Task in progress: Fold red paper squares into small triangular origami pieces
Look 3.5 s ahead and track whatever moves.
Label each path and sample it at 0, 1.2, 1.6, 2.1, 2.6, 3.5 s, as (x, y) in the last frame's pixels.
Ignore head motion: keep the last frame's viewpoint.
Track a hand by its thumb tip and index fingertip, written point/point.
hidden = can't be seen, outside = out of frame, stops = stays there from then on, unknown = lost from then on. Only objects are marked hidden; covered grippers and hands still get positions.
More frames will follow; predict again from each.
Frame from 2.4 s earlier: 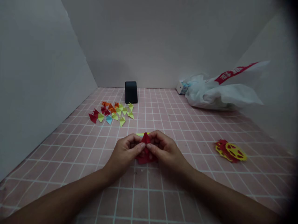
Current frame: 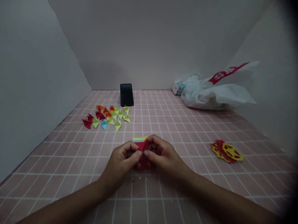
folded red origami paper: (143, 148) (141, 156) (141, 157) (141, 158) (142, 158) (143, 154)
right hand: (141, 152)/(143, 151) (144, 147)/(148, 156) (143, 150)/(147, 156) (144, 150)/(147, 156) (145, 152)/(149, 158) (146, 151)/(142, 155)

